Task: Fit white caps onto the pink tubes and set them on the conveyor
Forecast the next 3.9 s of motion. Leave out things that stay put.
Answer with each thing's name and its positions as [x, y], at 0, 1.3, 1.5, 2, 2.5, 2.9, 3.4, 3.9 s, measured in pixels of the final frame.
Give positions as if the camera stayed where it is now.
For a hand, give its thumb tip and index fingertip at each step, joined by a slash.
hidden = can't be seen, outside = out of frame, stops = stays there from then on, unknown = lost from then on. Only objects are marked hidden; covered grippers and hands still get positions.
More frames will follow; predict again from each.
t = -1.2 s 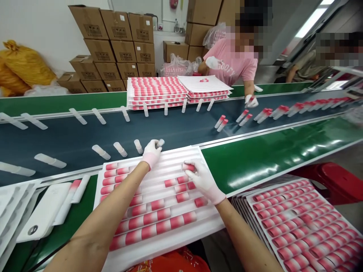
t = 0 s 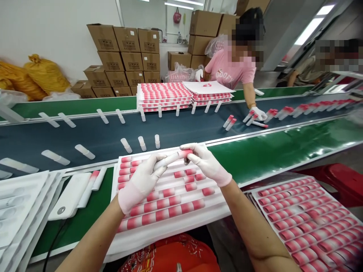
white tube: [167, 161] [171, 122] stops
pink cap: [184, 153] [195, 112] stops
white tube: [157, 141] [154, 143] [153, 143] [162, 153] [157, 146] [159, 143] [160, 140] hidden
pink cap: [179, 174] [179, 174] [178, 174] [172, 148] [170, 145] [169, 141] [166, 139] hidden
right hand: [188, 154]/[181, 149] [179, 147]/[179, 139] [181, 180]/[178, 177] [174, 151]/[174, 145] [175, 149]/[176, 145] [176, 148]/[175, 145] [171, 154]/[169, 151] unknown

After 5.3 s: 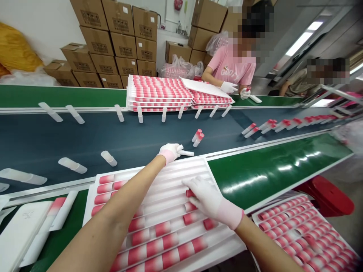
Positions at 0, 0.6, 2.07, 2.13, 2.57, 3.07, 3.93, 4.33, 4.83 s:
white tube: [186, 153] [174, 170] [173, 145] stops
pink cap: [190, 193] [193, 161] [175, 138] stops
white tube: [179, 148] [150, 172] [124, 192] [126, 198] [154, 205] [162, 206] [193, 149] stops
pink cap: [202, 203] [202, 203] [202, 203] [201, 203] [196, 203] [175, 188] [197, 143] stops
white tube: [109, 158] [109, 158] [109, 158] [109, 158] [109, 158] [109, 158] [147, 149] [140, 181] [166, 205]
pink cap: [190, 206] [190, 206] [190, 206] [190, 206] [190, 206] [190, 206] [190, 206] [202, 206] [179, 183]
left hand: [182, 151]/[179, 151] [163, 170]/[163, 169] [129, 178]/[137, 170] [133, 182]/[139, 173] [159, 197]/[161, 188] [164, 198]/[167, 199] [153, 151]/[150, 152] [147, 181]/[150, 179] [167, 200]/[172, 199]
right hand: [194, 193]/[185, 186] [194, 162]/[192, 150] [173, 161]/[174, 149] [180, 185]/[178, 172] [191, 203]/[188, 195] [173, 189]/[169, 164] [187, 150]/[189, 143] [203, 204]/[197, 199] [179, 179]/[177, 165]

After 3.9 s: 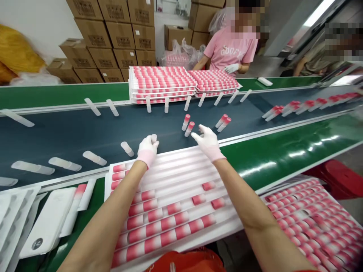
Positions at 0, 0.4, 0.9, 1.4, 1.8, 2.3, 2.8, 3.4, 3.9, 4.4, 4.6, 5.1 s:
white tube: [154, 140] [151, 166] [176, 183] [172, 184] [170, 180] [168, 134] [177, 145] [177, 145] [182, 139] [176, 129] [176, 128] [186, 133]
pink cap: [208, 186] [210, 189] [186, 165] [186, 168] [179, 169] [171, 127] [178, 151] [178, 151] [183, 146] [175, 124] [176, 123] [193, 123]
white tube: [127, 149] [127, 149] [127, 149] [127, 149] [127, 149] [137, 157] [148, 165] [176, 190] [166, 145] [172, 132] [173, 132] [183, 135]
pink cap: [199, 199] [199, 199] [199, 199] [199, 199] [199, 199] [199, 199] [197, 203] [187, 174] [173, 138] [172, 127] [174, 127] [191, 126]
white tube: [65, 163] [65, 163] [65, 163] [65, 163] [65, 163] [65, 163] [65, 163] [65, 163] [65, 163] [65, 163] [65, 163] [121, 145]
left hand: [159, 142]/[157, 143] [157, 169]/[158, 167] [176, 185]/[180, 184] [175, 186]/[178, 188] [176, 180]/[176, 183] unknown
right hand: [192, 139]/[194, 133] [210, 189]/[205, 185] [186, 165]/[183, 152] [183, 170]/[179, 160] [175, 175]/[173, 166] [168, 128]/[169, 120] [203, 206]/[189, 199] [185, 174]/[180, 162] [184, 135]/[174, 133] [174, 134]/[173, 133] [177, 135]/[173, 133] [221, 211]/[213, 200]

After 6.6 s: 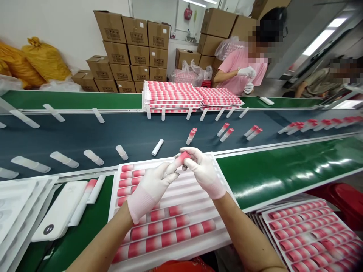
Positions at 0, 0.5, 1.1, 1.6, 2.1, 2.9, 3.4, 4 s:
white tube: [158, 147] [158, 147] [163, 141] [134, 174] [164, 182] [163, 174] [182, 141] [195, 139]
white tube: [172, 168] [171, 174] [171, 133] [174, 139] stops
pink cap: [184, 157] [177, 167] [174, 126] [176, 133] stops
pink cap: [175, 210] [175, 210] [175, 210] [169, 211] [185, 165] [174, 164] [185, 135] [199, 133]
white tube: [122, 153] [122, 153] [122, 153] [122, 153] [122, 153] [122, 153] [149, 146] [118, 181]
left hand: [178, 171]/[180, 168] [178, 180]/[180, 181] [166, 146]/[163, 145] [138, 177]/[141, 174] [167, 185]/[168, 187] [167, 179]/[165, 172] [156, 149]/[153, 146] [132, 182]/[131, 175]
right hand: [184, 157]/[182, 150] [168, 179]/[170, 172] [170, 129]/[171, 127] [180, 209]/[167, 204] [190, 164]/[189, 155] [173, 167]/[171, 156] [184, 143]/[192, 135] [154, 196]/[152, 195]

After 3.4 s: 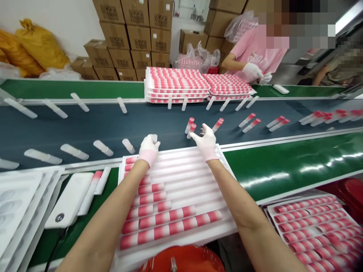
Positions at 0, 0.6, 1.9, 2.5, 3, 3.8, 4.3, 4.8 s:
white tube: [190, 134] [217, 127] stops
pink cap: [193, 127] [223, 120] stops
white tube: [154, 139] [124, 176] [172, 183] [176, 180] [175, 168] [174, 155] [177, 150] [181, 127]
pink cap: hidden [148, 188] [187, 165] [184, 169] [186, 166] [180, 147] [181, 141] [184, 121]
white tube: [128, 146] [128, 146] [128, 146] [128, 146] [128, 146] [128, 146] [128, 146] [167, 136]
left hand: [161, 141]/[158, 138] [138, 175]/[136, 168] [176, 180]/[179, 183] [179, 178]/[177, 181] unknown
right hand: [190, 136]/[199, 127] [160, 189]/[158, 188] [187, 162]/[191, 148] [174, 174]/[169, 168] [174, 174]/[167, 167] [173, 160]/[167, 148] [176, 149]/[172, 143] [181, 125]/[185, 121]

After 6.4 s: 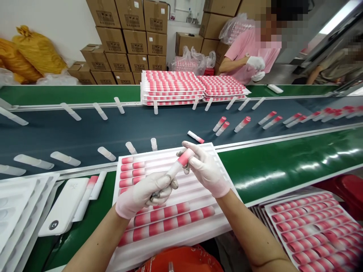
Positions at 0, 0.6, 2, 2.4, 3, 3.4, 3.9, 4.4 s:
white tube: [193, 135] [193, 135] [194, 130] [195, 128] [205, 132] stops
pink cap: [201, 141] [201, 141] [196, 124] [197, 123] [209, 126] stops
white tube: [173, 171] [170, 175] [191, 131] [193, 130] [203, 135] stops
pink cap: [185, 157] [185, 164] [192, 126] [196, 125] [207, 129] stops
white tube: [154, 144] [154, 144] [154, 144] [154, 144] [177, 139] [190, 179] [176, 178] [181, 183]
pink cap: [208, 212] [208, 212] [208, 212] [208, 212] [207, 213] [210, 183] [188, 180] [193, 170]
left hand: [170, 176]/[175, 190] [175, 180]/[170, 190] [191, 134]/[191, 130] [197, 141]/[190, 127] [181, 141]/[181, 140] [194, 185]/[198, 179] [180, 181]/[183, 187] [187, 188]/[193, 182]
right hand: [188, 157]/[180, 144] [181, 167]/[177, 162] [193, 131]/[190, 128] [200, 133]/[196, 125] [207, 218]/[202, 209] [207, 188]/[205, 175] [193, 184]/[184, 169] [195, 170]/[190, 158]

